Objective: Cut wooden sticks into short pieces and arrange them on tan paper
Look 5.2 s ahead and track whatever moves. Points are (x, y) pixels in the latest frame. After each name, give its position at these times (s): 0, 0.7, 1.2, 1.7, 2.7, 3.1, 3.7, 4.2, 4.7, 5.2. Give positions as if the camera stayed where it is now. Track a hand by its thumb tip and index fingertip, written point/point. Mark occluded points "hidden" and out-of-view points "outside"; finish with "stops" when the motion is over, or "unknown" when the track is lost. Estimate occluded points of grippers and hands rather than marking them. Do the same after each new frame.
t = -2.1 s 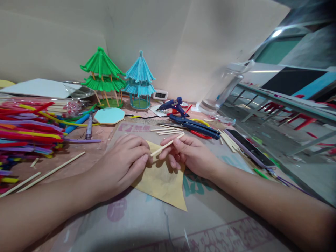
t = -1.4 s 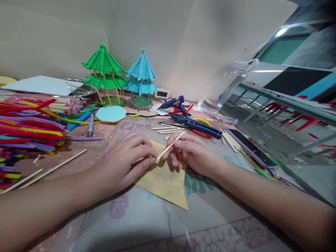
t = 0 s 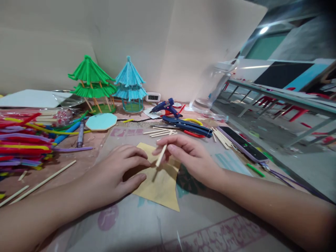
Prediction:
short wooden stick: (162, 155) (167, 152) (166, 152) (168, 148) (167, 146) (165, 147) (166, 150) (165, 148) (163, 168) (161, 166)
left hand: (144, 174)/(151, 168) (144, 179)/(154, 163) (144, 179)/(153, 163) (143, 179)/(153, 164) (154, 158)/(157, 161) (156, 160)/(157, 163) (159, 163)/(157, 167) (153, 160)/(158, 164) (146, 159)/(155, 161) (147, 160)/(155, 163)
right hand: (163, 148)/(157, 147) (159, 160)/(161, 169) (158, 160)/(159, 171) (159, 156)/(162, 166) (168, 137)/(166, 145) (164, 138)/(164, 144) (166, 143)/(165, 145) (164, 141)/(165, 146) (168, 163)/(162, 168) (168, 168)/(166, 173)

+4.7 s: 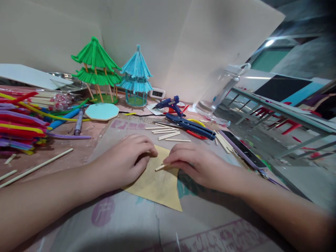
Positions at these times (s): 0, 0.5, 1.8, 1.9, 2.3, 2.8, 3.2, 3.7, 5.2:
short wooden stick: (164, 166) (162, 163) (163, 166) (160, 170) (157, 165) (157, 172) (157, 164) (157, 164) (159, 166)
right hand: (170, 161)/(164, 165) (170, 166)/(166, 172) (164, 167)/(160, 168) (163, 168)/(158, 170) (162, 165)/(157, 168) (168, 166)/(158, 174) (167, 169)/(156, 177) (168, 166)/(158, 174) (161, 165)/(157, 166)

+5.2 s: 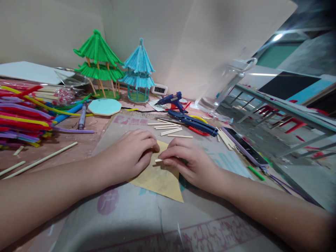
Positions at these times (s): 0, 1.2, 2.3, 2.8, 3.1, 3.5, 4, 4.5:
short wooden stick: (162, 160) (159, 161) (161, 155) (163, 151) (164, 153) (180, 138) (177, 163) (177, 154)
tan sandpaper sheet: (160, 174) (160, 174) (160, 174) (160, 174) (160, 174) (160, 174) (159, 169) (160, 166)
left hand: (152, 152)/(157, 156) (151, 151)/(158, 154) (151, 151)/(157, 154) (159, 152)/(161, 150) (163, 154)/(161, 153) (160, 149)/(155, 154) (155, 163)/(159, 158) (155, 163)/(158, 158)
right hand: (163, 159)/(160, 160) (161, 164)/(156, 166) (163, 162)/(158, 167) (168, 147)/(165, 150) (167, 146)/(165, 149) (183, 142)/(172, 140) (169, 159)/(171, 170) (168, 161)/(170, 170)

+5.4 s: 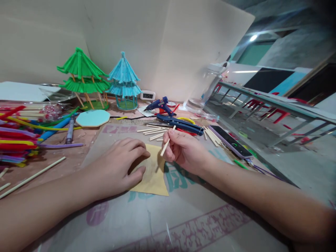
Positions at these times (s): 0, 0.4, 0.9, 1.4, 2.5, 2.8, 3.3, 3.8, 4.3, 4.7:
short wooden stick: (168, 141) (158, 142) (157, 155) (157, 163) (164, 147) (164, 150) (160, 164) (160, 153) (163, 148) (163, 151)
left hand: (143, 166)/(148, 159) (143, 167)/(148, 160) (145, 167)/(143, 169) (146, 167)/(144, 167) (144, 167)/(148, 159) (144, 167)/(148, 160) (144, 167)/(146, 162) (143, 167)/(146, 162) (144, 167)/(147, 159) (144, 167)/(147, 159)
right hand: (165, 129)/(164, 142) (156, 146)/(156, 146) (154, 161)/(152, 163) (154, 163)/(153, 165) (158, 139)/(161, 153) (155, 143)/(161, 156) (150, 168)/(154, 176) (152, 165)/(154, 173) (156, 138)/(158, 154) (156, 139)/(159, 156)

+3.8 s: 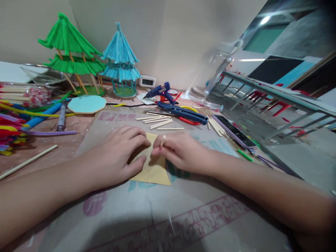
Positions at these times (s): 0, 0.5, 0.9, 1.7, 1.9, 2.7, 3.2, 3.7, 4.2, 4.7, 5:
short wooden stick: (162, 142) (166, 137) (167, 140) (163, 148) (162, 148) (160, 141) (162, 156) (162, 158) (162, 145) (171, 128) (166, 134)
right hand: (153, 155)/(156, 164) (159, 125)/(161, 143) (159, 126)/(161, 146) (151, 157)/(153, 171) (150, 163)/(149, 174) (159, 134)/(155, 137) (153, 160)/(156, 168) (153, 158)/(156, 166) (153, 158)/(155, 166) (160, 126)/(164, 135) (163, 124)/(163, 134)

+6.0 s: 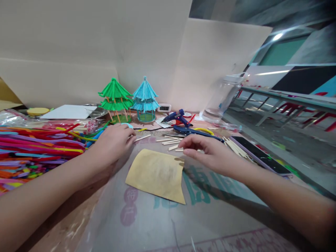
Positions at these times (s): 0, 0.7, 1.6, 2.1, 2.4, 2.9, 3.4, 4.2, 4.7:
short wooden stick: (142, 138) (134, 135) stops
short wooden stick: (185, 150) (188, 148) (184, 158) (183, 170) (181, 169) (182, 167) (183, 171) (183, 175) (183, 168)
tan sandpaper sheet: (157, 175) (170, 183) stops
left hand: (138, 138)/(135, 140) (165, 182)/(166, 174) (165, 182)/(167, 173) (165, 181)/(168, 173) (164, 182)/(167, 173) (165, 181)/(167, 172) (164, 180)/(167, 171) (163, 178)/(166, 170) (162, 176)/(166, 169)
right hand: (182, 150)/(180, 149) (187, 150)/(187, 152) (180, 156)/(180, 162) (171, 179)/(177, 183) (171, 178)/(177, 183) (172, 175)/(178, 180) (174, 177)/(179, 182) (176, 182)/(178, 188) (176, 177)/(179, 183)

